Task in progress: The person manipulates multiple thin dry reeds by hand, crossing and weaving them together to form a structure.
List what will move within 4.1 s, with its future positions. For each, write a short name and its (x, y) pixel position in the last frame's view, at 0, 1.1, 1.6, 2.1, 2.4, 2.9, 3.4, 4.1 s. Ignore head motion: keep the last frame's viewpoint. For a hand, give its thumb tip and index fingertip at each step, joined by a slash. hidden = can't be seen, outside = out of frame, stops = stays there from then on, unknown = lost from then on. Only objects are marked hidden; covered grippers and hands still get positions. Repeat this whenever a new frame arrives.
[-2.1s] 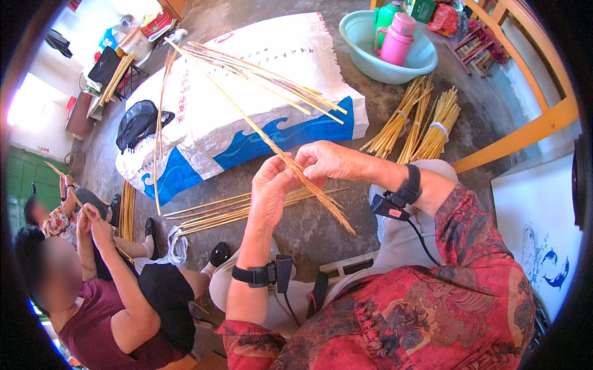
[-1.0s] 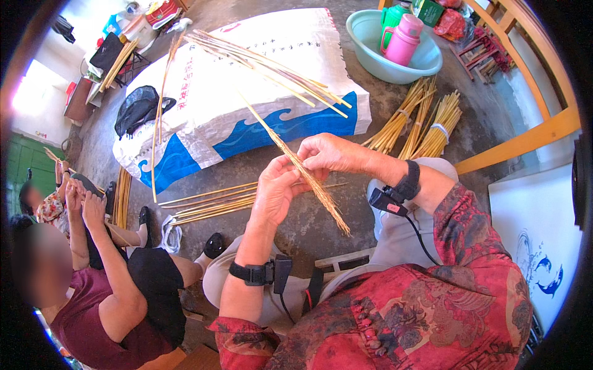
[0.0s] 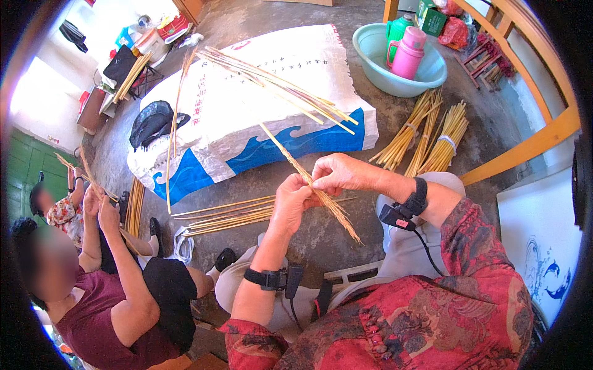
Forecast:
dry reed with tasselled head: (271, 136) (273, 158) (281, 153) (286, 150) stops
left hand: (313, 185)/(312, 181) (311, 183)/(314, 180) (322, 178)/(325, 171) (321, 174)/(325, 167) (324, 174)/(323, 169) (324, 178)/(327, 169) (324, 179)/(324, 169) (320, 180)/(322, 172)
right hand: (315, 183)/(317, 184) (324, 185)/(319, 182) (329, 176)/(323, 169) (336, 171)/(329, 167) (336, 173)/(330, 168) (337, 171)/(331, 167) (334, 178)/(329, 173) (332, 180)/(324, 174)

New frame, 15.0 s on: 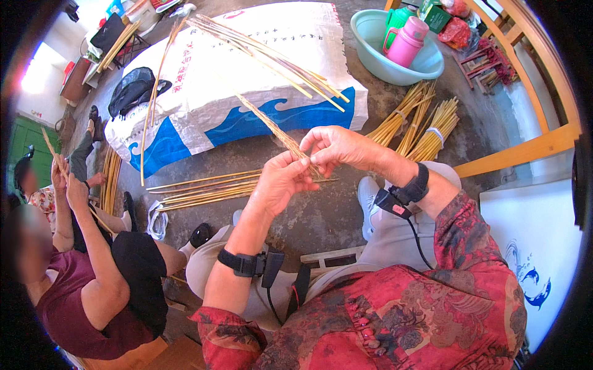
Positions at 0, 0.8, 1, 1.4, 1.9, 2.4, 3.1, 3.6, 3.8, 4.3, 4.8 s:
dry reed with tasselled head: (252, 107) (253, 106) (255, 105) (254, 103) (248, 99) (254, 97) (245, 90) (243, 89) (244, 88) (244, 89) (242, 92)
left hand: (305, 159)/(309, 160) (306, 156)/(309, 156) (308, 154)/(311, 156) (309, 156)/(311, 155) (301, 147)/(303, 150) (309, 147)/(311, 148) (296, 132)/(300, 130) (299, 133)/(302, 131) (300, 132)/(304, 129) (303, 134)/(308, 131) (299, 134)/(300, 134)
right hand: (313, 161)/(304, 152) (314, 155)/(308, 151) (317, 155)/(310, 150) (323, 154)/(314, 149) (332, 150)/(324, 144) (323, 146)/(318, 141) (316, 136)/(309, 129) (323, 126)/(317, 121) (318, 128)/(313, 125) (313, 132)/(308, 126) (317, 130)/(312, 125)

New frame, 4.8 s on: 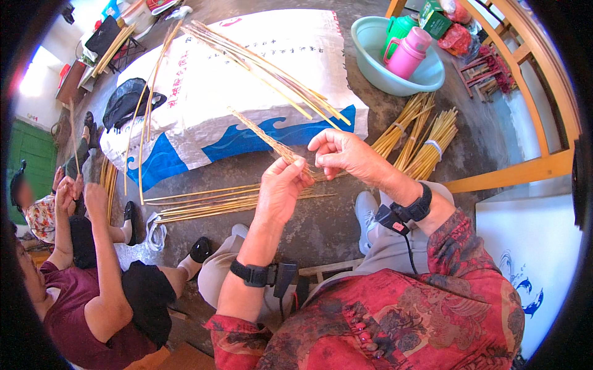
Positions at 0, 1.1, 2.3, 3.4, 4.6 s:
dry reed with tasselled head: (240, 117) (244, 117) (247, 125) (238, 136) (294, 136)
left hand: (299, 161)/(300, 161) (303, 160)/(305, 160) (309, 184)/(315, 187) (249, 154)/(265, 150) (205, 167)/(205, 163)
right hand: (317, 159)/(313, 151) (315, 155)/(312, 152) (292, 166)/(288, 161) (300, 197)/(299, 197) (394, 114)/(389, 109)

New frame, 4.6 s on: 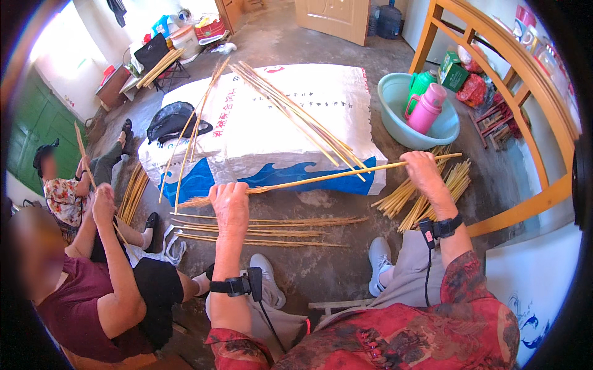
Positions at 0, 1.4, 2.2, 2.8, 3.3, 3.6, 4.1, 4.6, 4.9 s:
dry reed with tasselled head: (324, 178) (276, 104) (297, 124) stops
dry reed with tasselled head: (259, 220) (259, 220) (259, 220) (259, 220) (259, 220) (263, 224) (267, 215) (295, 214) (349, 213)
left hand: (245, 193)/(246, 189) (289, 226)/(285, 218) (271, 215)/(266, 208) (263, 216)/(260, 212) (309, 255)/(303, 251) (311, 258)/(307, 253) (316, 253)/(312, 248) (324, 240)/(319, 234) (339, 247)/(336, 243)
right hand: (409, 166)/(405, 160) (317, 120)/(318, 117) (308, 140)/(307, 137) (323, 207)/(321, 206) (319, 222)/(317, 221) (315, 224)/(315, 222) (314, 219)/(315, 214) (353, 213)/(360, 211) (438, 228)/(441, 225)

